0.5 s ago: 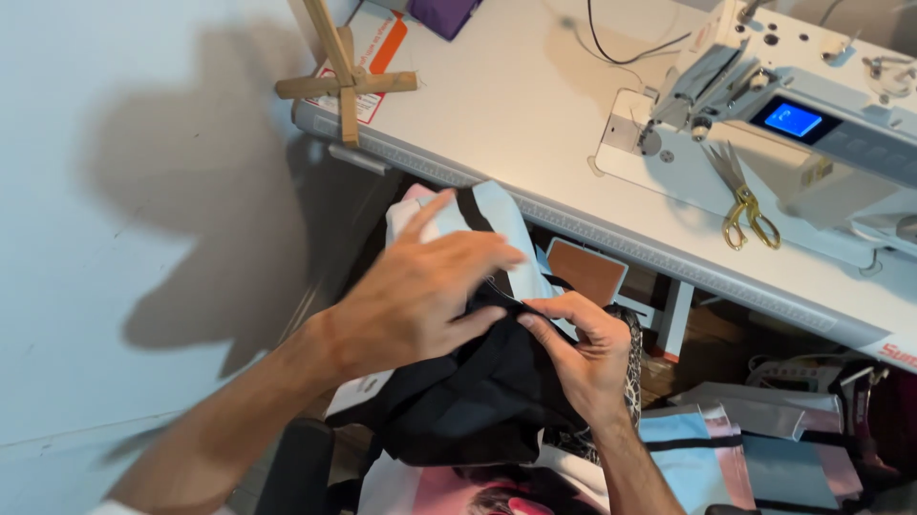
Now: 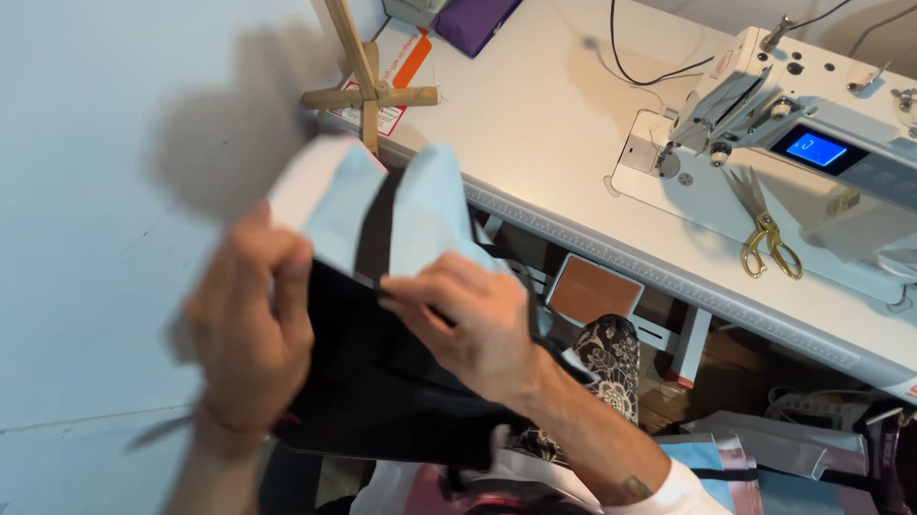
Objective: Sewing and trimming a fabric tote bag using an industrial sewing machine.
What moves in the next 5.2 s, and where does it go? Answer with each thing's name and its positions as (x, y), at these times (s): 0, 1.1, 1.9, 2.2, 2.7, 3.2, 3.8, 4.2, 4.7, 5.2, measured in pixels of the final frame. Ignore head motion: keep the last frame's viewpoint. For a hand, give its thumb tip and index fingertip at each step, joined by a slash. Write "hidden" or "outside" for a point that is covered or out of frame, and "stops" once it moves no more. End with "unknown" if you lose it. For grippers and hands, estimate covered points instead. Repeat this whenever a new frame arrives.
pink, blue and black fabric tote bag: (390, 308) (462, 143) (477, 148) (478, 145) (480, 143) (484, 143) (486, 161) (486, 163) (490, 156) (495, 155)
left hand: (316, 243)/(305, 247) (603, 173)/(601, 161) (616, 180)/(601, 170) (614, 178)/(602, 172) (613, 183)/(596, 172) (614, 181)/(595, 174) (611, 183)/(593, 177) (616, 179)/(595, 172) (617, 176)/(595, 171) (621, 173)/(599, 165)
right hand: (399, 305)/(398, 283) (622, 182)/(618, 181) (619, 186)/(633, 184) (614, 181)/(631, 183) (597, 213)/(604, 205) (601, 208)/(610, 194) (611, 208)/(616, 201) stops

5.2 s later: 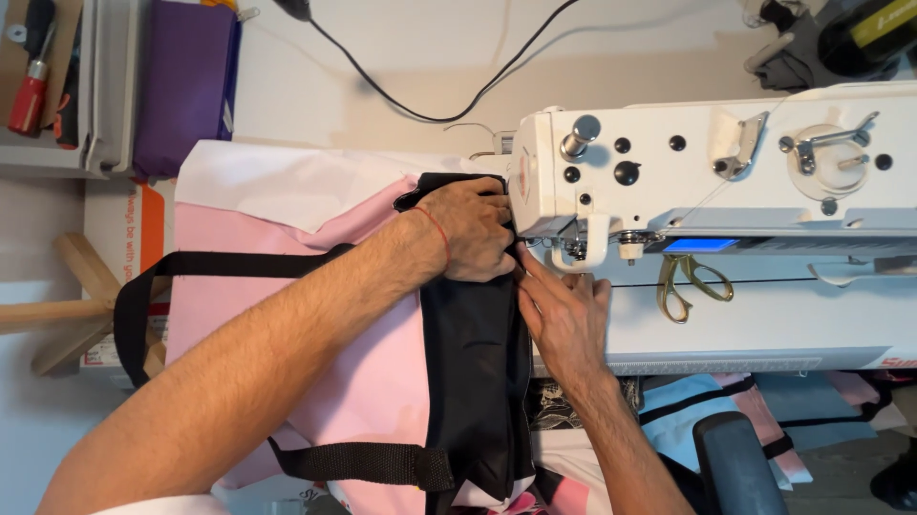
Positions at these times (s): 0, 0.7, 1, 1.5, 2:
left hand: (510, 262)/(481, 241) (512, 263)/(485, 240) (513, 264)/(486, 245) (529, 291)/(497, 265) (531, 289)/(488, 265)
right hand: (522, 297)/(524, 283) (523, 295)/(525, 288) (524, 295)/(527, 289) (533, 304)/(529, 254) (670, 334)/(685, 295)

